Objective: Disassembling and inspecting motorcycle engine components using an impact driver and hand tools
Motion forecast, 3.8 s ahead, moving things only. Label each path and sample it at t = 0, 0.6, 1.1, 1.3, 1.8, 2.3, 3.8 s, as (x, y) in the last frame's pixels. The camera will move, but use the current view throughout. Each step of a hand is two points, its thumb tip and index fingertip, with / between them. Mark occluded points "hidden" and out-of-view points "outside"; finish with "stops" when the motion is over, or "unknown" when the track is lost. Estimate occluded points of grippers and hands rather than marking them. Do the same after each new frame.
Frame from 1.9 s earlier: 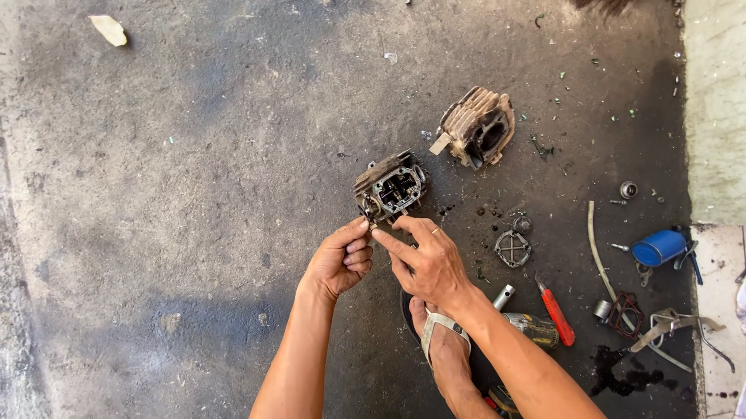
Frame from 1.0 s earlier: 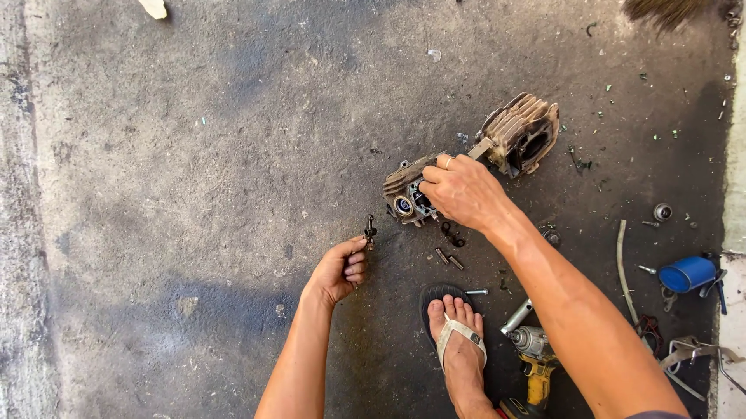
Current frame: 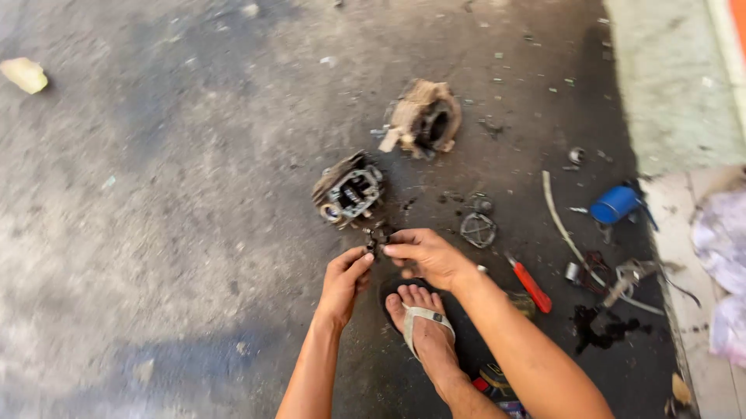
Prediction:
grey engine cylinder head: (349, 190) (349, 190) (340, 195) (349, 204) (356, 209) (360, 206) (351, 209)
small dark rocker arm: (385, 235) (442, 246) (435, 249) (435, 249) (435, 249) (435, 249) hidden
dark steel camshaft: (352, 193) (352, 193) (352, 193) (352, 193) (332, 195) (308, 196) (427, 249)
left hand: (371, 258)/(375, 254) (406, 264)/(402, 254) (328, 198)/(310, 188) (309, 208)/(312, 206) (329, 216)/(325, 197) (291, 200)/(282, 180) (369, 235)/(316, 221)
right hand: (387, 251)/(386, 245) (439, 262)/(444, 255) (372, 238)/(378, 234) (375, 228)/(380, 228) (402, 216)/(404, 218) (416, 287)/(422, 278) (396, 296)/(405, 279)

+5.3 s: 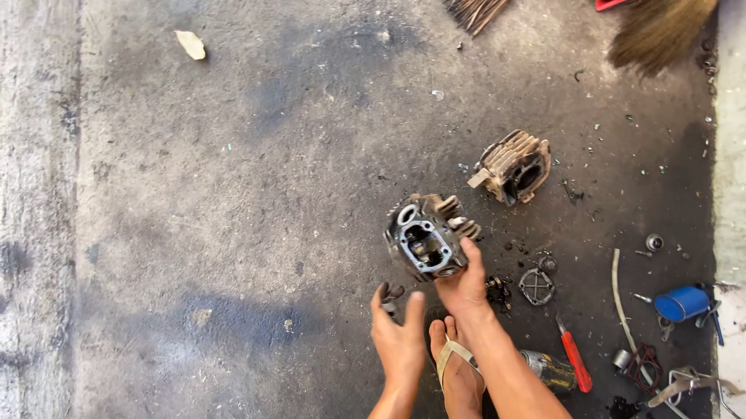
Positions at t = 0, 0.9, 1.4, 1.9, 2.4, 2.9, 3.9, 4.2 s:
grey engine cylinder head: (429, 236) (418, 258) (399, 241) (417, 245) (417, 255) (420, 257) (445, 256) (445, 256)
silver tube socket wrench: (390, 308) (371, 263) (363, 244) (325, 270) (312, 282) stops
black valve spring: hidden hidden hidden (308, 272) (308, 272) (308, 272) (546, 288) (533, 275)
left hand: (421, 300)/(385, 284) (391, 264)/(399, 253) (366, 253)/(365, 237) (320, 286)/(314, 271) (257, 255)/(254, 245) (317, 238)/(315, 234) (317, 240)/(318, 223) (315, 232)/(314, 217)
right hand: (465, 243)/(444, 228) (414, 310)/(412, 251) (404, 260)/(416, 206) (416, 258)/(438, 221) (423, 268)/(445, 226) (427, 276)/(455, 236) (500, 304)/(515, 288) (458, 322)/(463, 310)

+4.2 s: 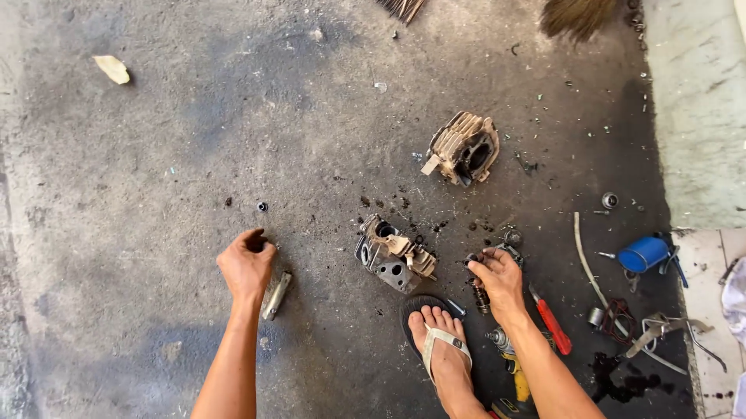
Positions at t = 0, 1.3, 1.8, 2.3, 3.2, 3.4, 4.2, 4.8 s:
black valve spring: (476, 261) (605, 287) (612, 273) (590, 316) outside outside outside hidden
small dark valve retainer parts: (256, 243) hidden (335, 233) (345, 239) (421, 243) (476, 252) outside hidden
right hand: (427, 309)/(431, 295) (472, 288)/(479, 273) (491, 271)/(505, 250) (469, 291)/(470, 279) outside (685, 375)/(678, 368) outside outside

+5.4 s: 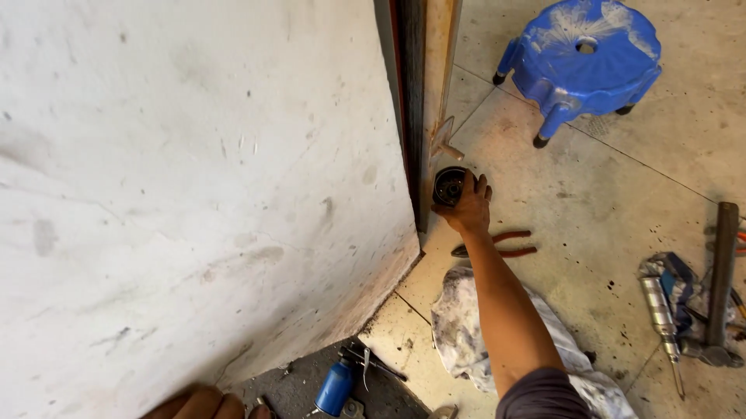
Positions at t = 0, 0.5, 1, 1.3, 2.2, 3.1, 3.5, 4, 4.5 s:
round metal flywheel rotor: (452, 187) (448, 236) outside outside outside stops
right hand: (434, 208)/(468, 172) (441, 251)/(473, 204) outside/(293, 409) outside outside outside outside outside outside

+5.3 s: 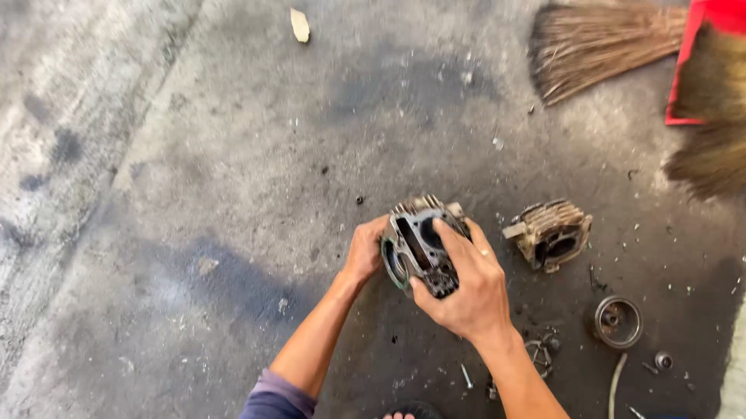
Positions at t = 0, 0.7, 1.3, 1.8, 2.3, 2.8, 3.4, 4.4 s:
grey engine cylinder head: (424, 246) (459, 240) (464, 237) (511, 239) (484, 229) (451, 210) (481, 204) (481, 204)
silver tube socket wrench: (371, 235) (342, 222) (305, 198) (287, 200) stops
black valve spring: hidden (412, 213) (412, 213) (412, 213) (394, 234) (317, 236) (405, 255) (656, 357)
left hand: (399, 240)/(398, 240) (332, 232)/(335, 235) (304, 220)/(298, 209) (419, 251)/(416, 220) (402, 268)/(406, 242) (327, 261)/(312, 245) (373, 295)/(363, 266) (479, 379)/(491, 347)
right hand: (415, 280)/(435, 223) (485, 245)/(501, 218) (489, 241)/(500, 216) (556, 247)/(553, 233) (506, 234)/(524, 218) (422, 247)/(463, 205) (432, 290)/(435, 279) (542, 334)/(542, 320)

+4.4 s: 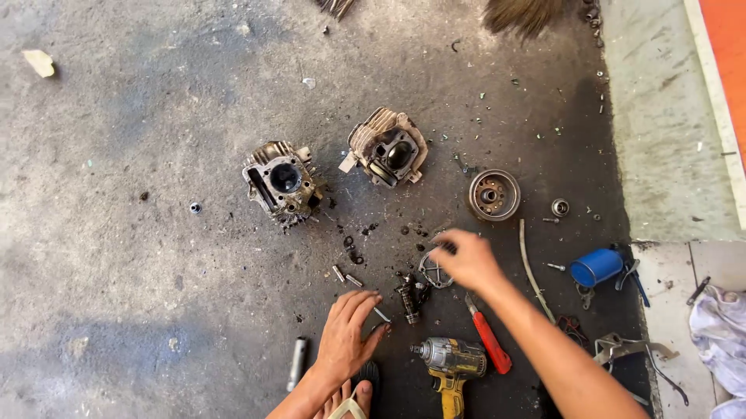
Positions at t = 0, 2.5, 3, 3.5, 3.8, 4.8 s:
right hand: (437, 256)/(437, 242) outside outside (655, 283)/(647, 257) (505, 288)/(481, 267) (450, 276)/(440, 259)

